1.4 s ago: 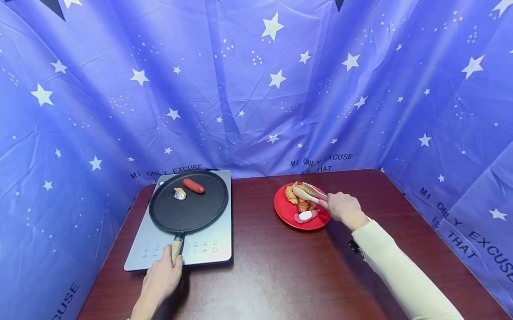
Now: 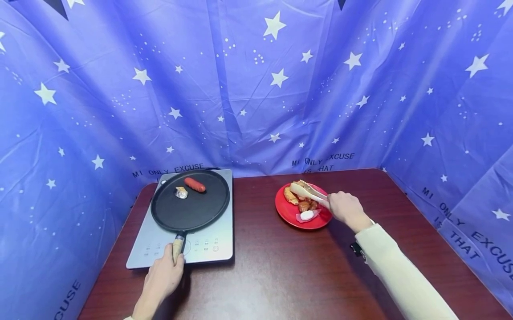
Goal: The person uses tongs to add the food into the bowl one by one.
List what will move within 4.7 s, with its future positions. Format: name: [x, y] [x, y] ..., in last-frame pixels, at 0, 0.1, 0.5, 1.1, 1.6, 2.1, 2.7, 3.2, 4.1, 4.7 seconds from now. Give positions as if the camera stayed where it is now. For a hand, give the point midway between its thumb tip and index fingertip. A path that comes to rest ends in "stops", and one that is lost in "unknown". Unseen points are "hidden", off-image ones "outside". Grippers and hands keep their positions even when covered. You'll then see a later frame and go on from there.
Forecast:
cream kitchen tongs: [312, 194] [312, 194] [311, 191] [303, 189] [286, 186] [269, 186] [241, 191] [223, 197] [213, 205] [205, 207]
small golden chicken drumstick: hidden hidden [301, 185] [291, 183] [274, 180] [255, 178] [227, 185] [210, 192] [200, 201] [193, 205]
right hand: [333, 204] [333, 204] [334, 204] [326, 206] [310, 202] [291, 200] [265, 205] [247, 209] [235, 215] [228, 217]

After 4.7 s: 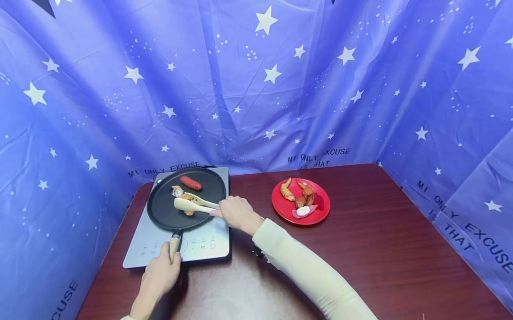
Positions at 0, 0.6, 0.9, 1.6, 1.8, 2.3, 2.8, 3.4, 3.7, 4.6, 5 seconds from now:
cream kitchen tongs: [200, 205] [196, 206] [195, 206] [192, 204] [190, 204] [185, 204] [183, 203] [181, 201] [180, 200] [178, 200] [177, 196]
small golden chicken drumstick: [188, 204] [183, 206] [183, 206] [179, 203] [177, 203] [174, 202] [173, 201] [171, 199] [170, 199] [168, 199] [162, 201]
right hand: [224, 215] [219, 215] [218, 215] [213, 213] [211, 213] [206, 212] [204, 212] [201, 211] [199, 210] stops

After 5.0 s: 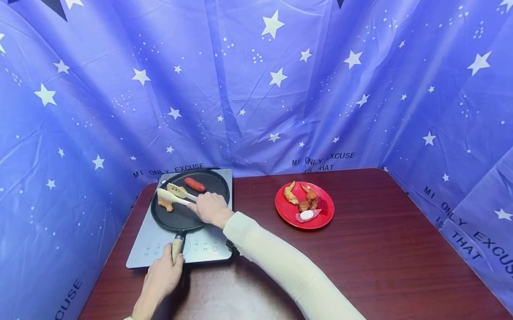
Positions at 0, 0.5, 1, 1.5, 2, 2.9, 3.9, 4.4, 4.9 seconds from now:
cream kitchen tongs: [181, 197] [190, 187] [215, 190] [237, 184] [263, 179] [290, 183] [305, 196] stops
right hand: [201, 209] [212, 198] [243, 203] [267, 201] [287, 196] [312, 198] [328, 207] stops

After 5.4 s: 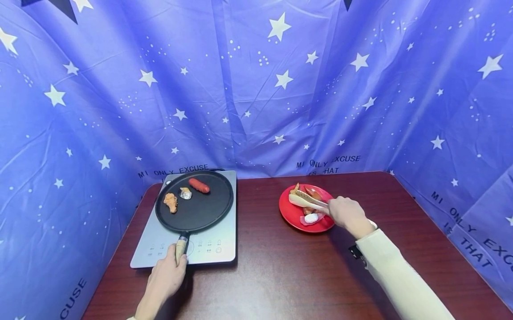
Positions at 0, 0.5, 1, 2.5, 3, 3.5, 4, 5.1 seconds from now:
cream kitchen tongs: [311, 201] [313, 198] [315, 197] [298, 192] [287, 191] [275, 191] [264, 192] [240, 202]
golden bent chicken wing: [296, 195] [295, 188] [297, 186] [278, 178] [267, 177] [255, 177] [243, 178] [220, 191]
right hand: [334, 213] [336, 210] [339, 211] [325, 208] [314, 208] [303, 208] [290, 207] [268, 216]

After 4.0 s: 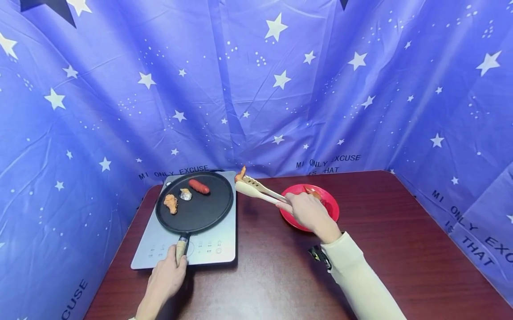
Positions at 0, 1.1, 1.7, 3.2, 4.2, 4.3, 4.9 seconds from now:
cream kitchen tongs: [263, 192] [240, 203] [229, 207] [216, 212] [208, 212] stops
golden bent chicken wing: [241, 179] [219, 191] [209, 198] [196, 202] [189, 201] stops
right hand: [289, 207] [267, 216] [255, 220] [241, 223] [232, 222] [231, 222] [228, 219]

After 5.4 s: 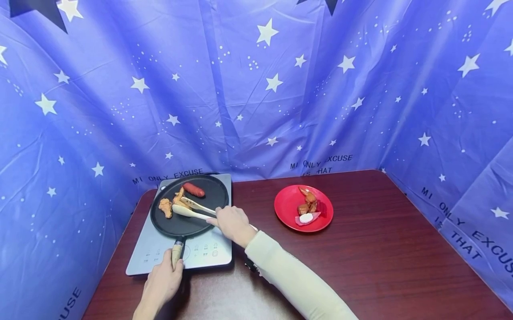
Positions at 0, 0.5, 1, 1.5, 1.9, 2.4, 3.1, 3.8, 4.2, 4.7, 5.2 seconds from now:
cream kitchen tongs: [197, 210] [195, 210] [194, 208] [193, 206] [193, 207] [193, 206] [217, 199] [250, 194] [268, 191] [292, 191] [312, 195]
right hand: [220, 218] [217, 218] [216, 218] [214, 216] [215, 216] [216, 215] [239, 209] [273, 207] [290, 203] [313, 206] [335, 208]

